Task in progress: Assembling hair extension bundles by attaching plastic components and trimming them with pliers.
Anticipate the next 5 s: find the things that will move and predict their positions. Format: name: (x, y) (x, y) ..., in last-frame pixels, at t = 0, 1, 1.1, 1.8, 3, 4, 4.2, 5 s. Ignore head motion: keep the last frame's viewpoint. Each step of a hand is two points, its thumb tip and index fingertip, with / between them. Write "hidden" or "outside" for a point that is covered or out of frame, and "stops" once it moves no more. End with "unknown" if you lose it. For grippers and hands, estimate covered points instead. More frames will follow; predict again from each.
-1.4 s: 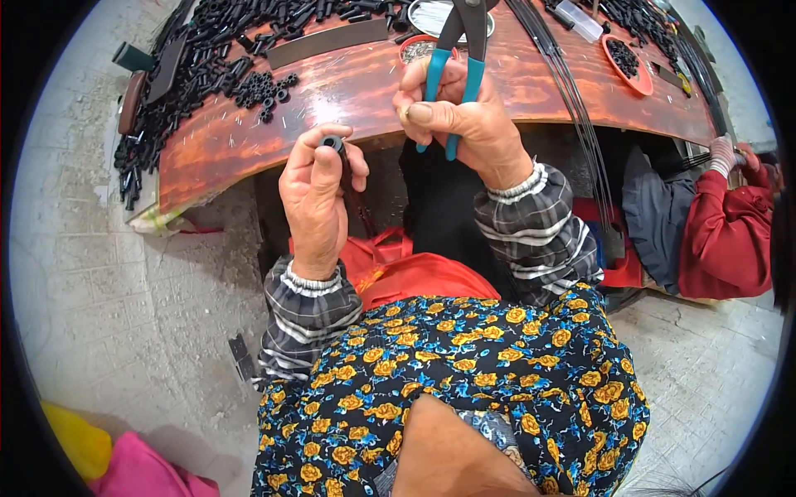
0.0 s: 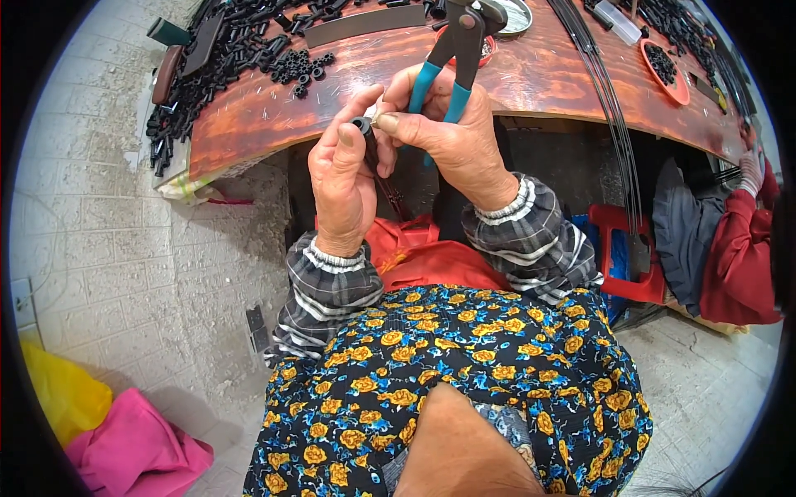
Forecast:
teal-handled pliers: (451, 75) (397, 136) (395, 136) (380, 124) (377, 142) (413, 78) (430, 82) (430, 82)
black rod bundle with plastic cap: (374, 164) (330, 168) (329, 168) (332, 150) (317, 175) (196, 225) (175, 269) (265, 286)
left hand: (341, 124)/(377, 93) (285, 126)/(361, 121) (284, 128)/(360, 123) (280, 118)/(347, 107) (267, 138)/(350, 132) (52, 292)/(64, 262) (57, 303)/(70, 274) (250, 251)/(256, 258)
right hand: (386, 123)/(386, 103) (439, 142)/(426, 121) (437, 142)/(422, 120) (422, 113)/(419, 106) (422, 139)/(430, 122) (420, 90)/(441, 81) (523, 73)/(540, 75) (600, 134)/(613, 122)

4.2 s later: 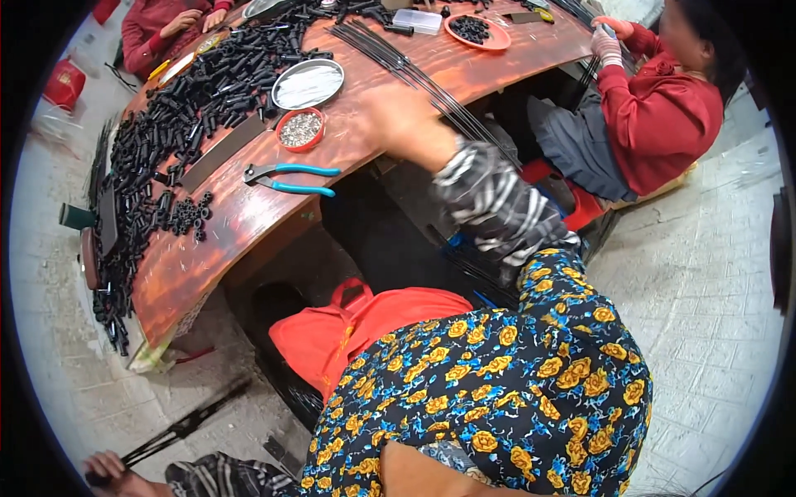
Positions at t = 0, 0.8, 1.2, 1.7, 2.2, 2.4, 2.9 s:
black rod bundle with plastic cap: (177, 430) (264, 417) hidden hidden hidden hidden hidden
bundle of thin black rods: (442, 99) (447, 110) (452, 115) (432, 152) (437, 138) stops
right hand: (356, 123)/(371, 115) (451, 126)/(456, 108) (447, 127)/(455, 133) (430, 164)/(428, 176) (444, 158)/(446, 172) (455, 149)/(457, 161) (449, 157)/(457, 166)

